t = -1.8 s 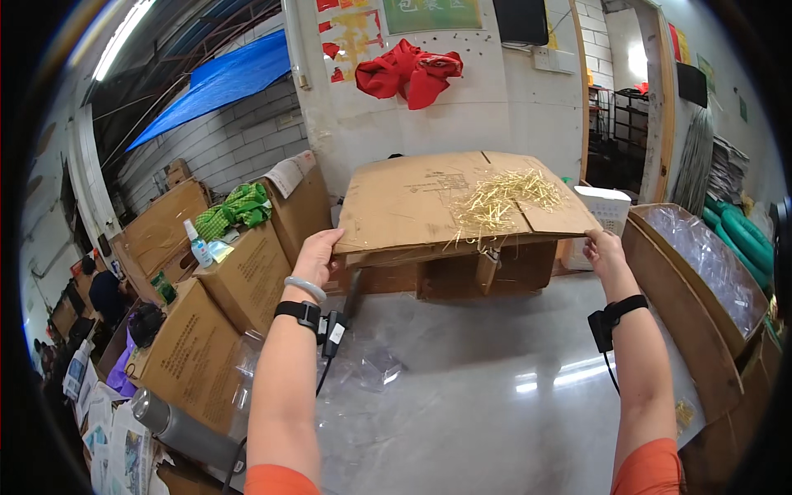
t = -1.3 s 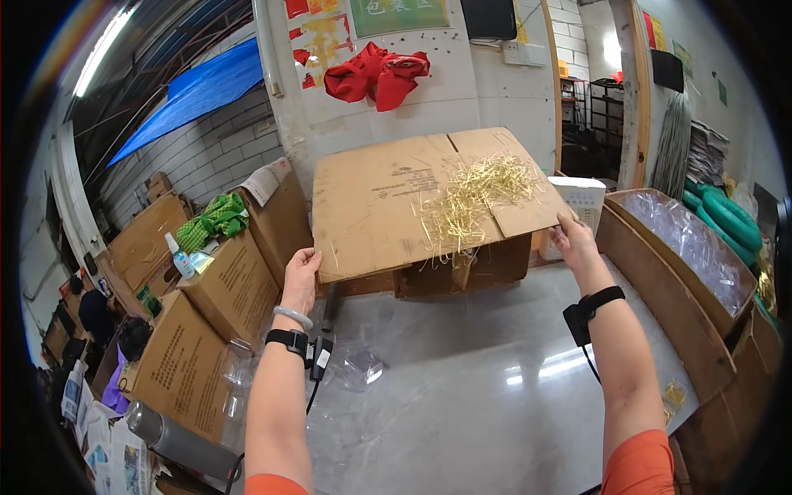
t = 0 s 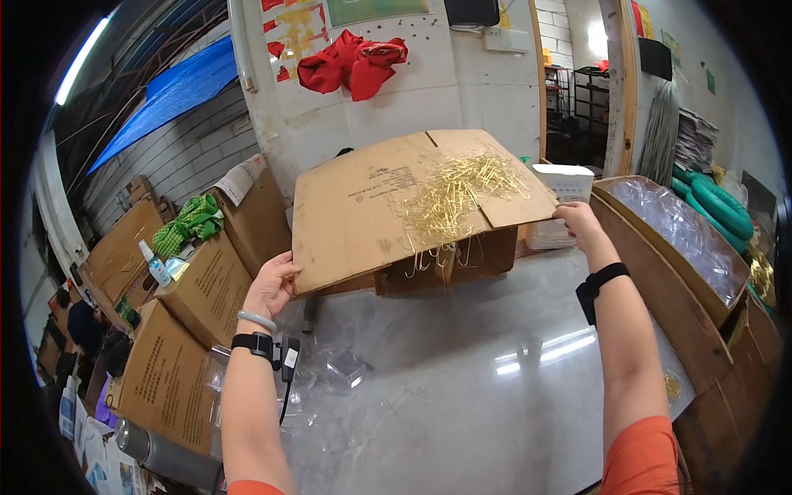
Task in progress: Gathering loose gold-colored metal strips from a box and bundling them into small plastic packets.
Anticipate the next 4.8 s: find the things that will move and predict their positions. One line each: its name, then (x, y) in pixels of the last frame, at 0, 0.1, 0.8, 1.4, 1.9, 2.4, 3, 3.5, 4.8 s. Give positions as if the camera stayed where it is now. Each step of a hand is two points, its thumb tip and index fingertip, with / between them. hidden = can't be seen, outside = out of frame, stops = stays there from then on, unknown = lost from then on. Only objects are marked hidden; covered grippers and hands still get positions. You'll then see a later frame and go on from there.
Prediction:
flat cardboard sheet: (411, 202) (417, 199) (397, 158) (375, 175) (393, 152) (394, 156) (380, 154) (366, 154) (412, 211)
tangled clump of gold metal strips: (458, 192) (466, 187) (458, 144) (423, 157) (465, 140) (444, 143) (437, 154) (432, 157) (511, 325)
left hand: (294, 252)/(301, 252) (296, 241)/(302, 245) (268, 178)/(270, 184) (244, 195)/(248, 199) (255, 162)/(269, 164) (341, 139)/(352, 142) (364, 145)/(371, 143) (356, 157)/(355, 147) (361, 319)/(359, 290)
right hand: (551, 208)/(551, 210) (555, 199)/(557, 206) (563, 144)/(560, 147) (525, 139)/(526, 144) (560, 128)/(560, 132) (562, 129)/(560, 134) (417, 158)/(408, 157) (438, 196)/(434, 184) (522, 327)/(522, 324)

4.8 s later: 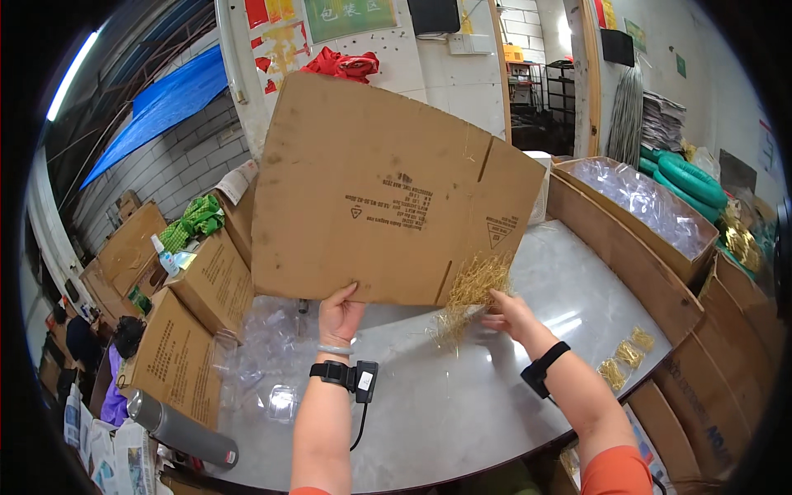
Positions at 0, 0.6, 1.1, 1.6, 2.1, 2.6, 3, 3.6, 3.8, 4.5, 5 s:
flat cardboard sheet: (386, 196) (417, 201) (455, 247) (470, 248) (484, 276) (463, 218) (538, 147) hidden hidden hidden hidden
tangled clump of gold metal strips: (476, 285) (506, 335) (506, 335) (506, 335) (506, 335) (506, 335) (506, 335) (506, 335) (520, 334) (439, 365) (427, 318)
left hand: (349, 286)/(346, 263) (359, 298)/(356, 277) (367, 288)/(363, 261) (371, 292)/(367, 263) (368, 299)/(374, 283) (332, 281)/(327, 254) (367, 268)/(361, 224) (457, 358)/(457, 329) (487, 360)/(485, 328) (412, 379)/(410, 362) (399, 341)/(396, 318)
right hand: (491, 292)/(493, 292) (543, 224)/(551, 218) (565, 262)/(559, 261) (561, 268)/(555, 266) (551, 271)/(547, 273) (537, 297)/(548, 283) (657, 207)/(673, 170) unknown

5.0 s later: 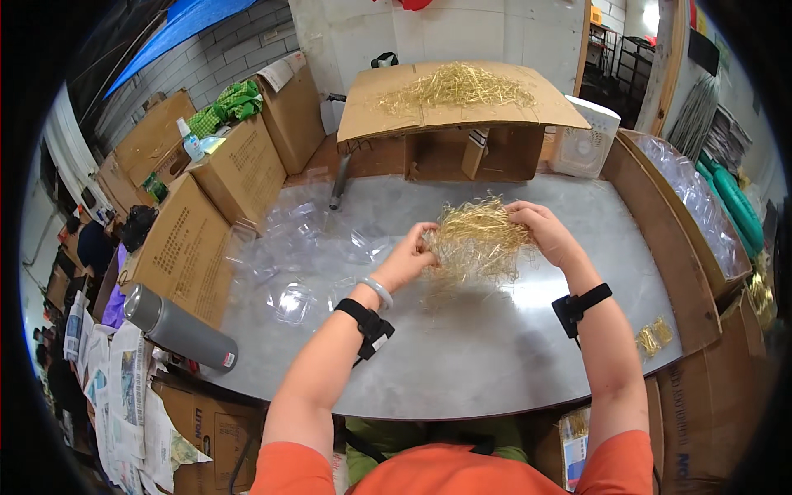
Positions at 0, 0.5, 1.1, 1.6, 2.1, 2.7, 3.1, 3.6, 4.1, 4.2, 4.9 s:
tangled clump of gold metal strips: (476, 238) (465, 216) (484, 188) (496, 180) (496, 162) (503, 168) (553, 185) (585, 196) (598, 198) (603, 187) (610, 201)
left hand: (438, 256)/(439, 230) (409, 224)/(422, 204) (411, 212)/(416, 197) (413, 224)/(415, 217) (449, 190)/(447, 186) (435, 173)/(434, 163) (528, 160)/(521, 147) (549, 218)/(547, 208) (567, 214)/(545, 223) (562, 218)/(546, 219) (548, 231)/(533, 220)
right hand: (516, 215)/(505, 213) (517, 221)/(513, 197) (527, 199)/(521, 181) (530, 187)/(523, 166) (535, 158)/(525, 128) (540, 185)/(536, 167) (567, 200)/(561, 206) (601, 182)/(589, 179) (611, 187)/(596, 185) (622, 189)/(609, 183) (627, 195)/(615, 186)

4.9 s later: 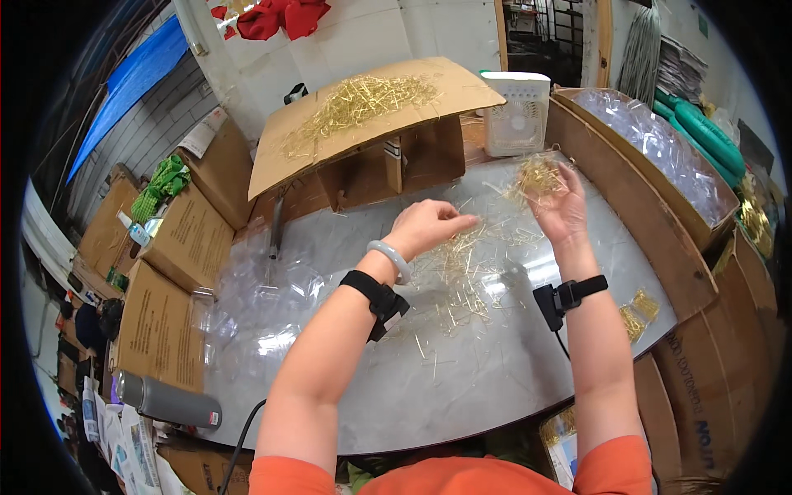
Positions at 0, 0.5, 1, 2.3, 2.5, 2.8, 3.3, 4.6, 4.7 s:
tangled clump of gold metal strips: (540, 178) (544, 161) (564, 162) (575, 168) (581, 170) (577, 163) (572, 175) (595, 185) (601, 186)
left hand: (473, 234)/(458, 223) (465, 247)/(467, 221) (470, 298)/(468, 262) (424, 438)/(419, 407) (425, 436)/(414, 407) (426, 439)/(414, 417) stops
right hand: (560, 164)/(545, 158) (550, 164)/(541, 158) (572, 167)/(561, 165) (563, 173)/(565, 175) (572, 176)/(573, 174) (584, 170)/(587, 167) (589, 171)/(592, 171) (597, 166)/(598, 168) (605, 164)/(603, 166)

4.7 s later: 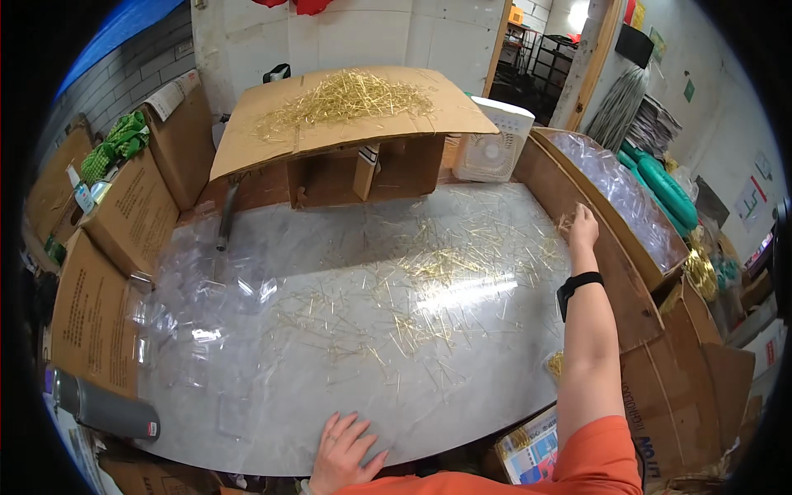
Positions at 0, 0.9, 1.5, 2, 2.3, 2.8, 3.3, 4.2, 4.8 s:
tangled clump of gold metal strips: (564, 225) (413, 326) stops
left hand: (380, 455)/(370, 440) (388, 438)/(375, 419) (387, 435)/(369, 408) (386, 436)/(368, 406) (384, 434)/(364, 400) (386, 440)/(364, 404) (387, 444)/(363, 403) (386, 450)/(373, 415) (386, 449)/(371, 415)
right hand: (567, 205)/(564, 206) (480, 283)/(474, 271) (425, 393)/(430, 370) (417, 383)/(433, 362) (380, 419)/(383, 398) (385, 419)/(387, 396) (400, 406)/(400, 381) (400, 408)/(381, 391) (401, 395)/(392, 385)

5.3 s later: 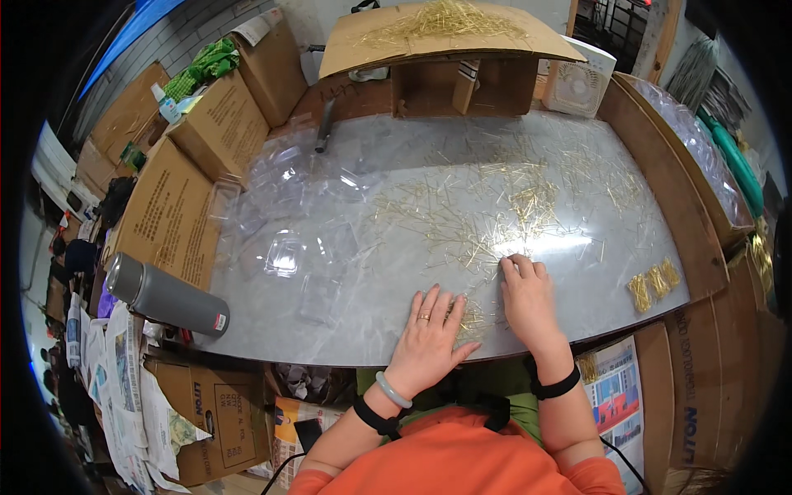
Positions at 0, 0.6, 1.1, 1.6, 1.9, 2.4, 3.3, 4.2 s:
small bundle of gold metal strips: (470, 319) (478, 319) (461, 322) (447, 316) (455, 322) (466, 326) stops
left hand: (475, 343)/(461, 299) (471, 340)/(471, 304) (463, 348)/(456, 296) (442, 339)/(416, 293) (464, 340)/(449, 294) (460, 344)/(455, 303) (466, 342)/(462, 302) (463, 339)/(456, 287)
right hand: (505, 283)/(502, 269) (501, 303)/(492, 292) (476, 338)/(473, 308) (492, 328)/(480, 311) (471, 332)/(461, 315) (487, 340)/(483, 303) (489, 332)/(474, 310) (465, 344)/(473, 290)

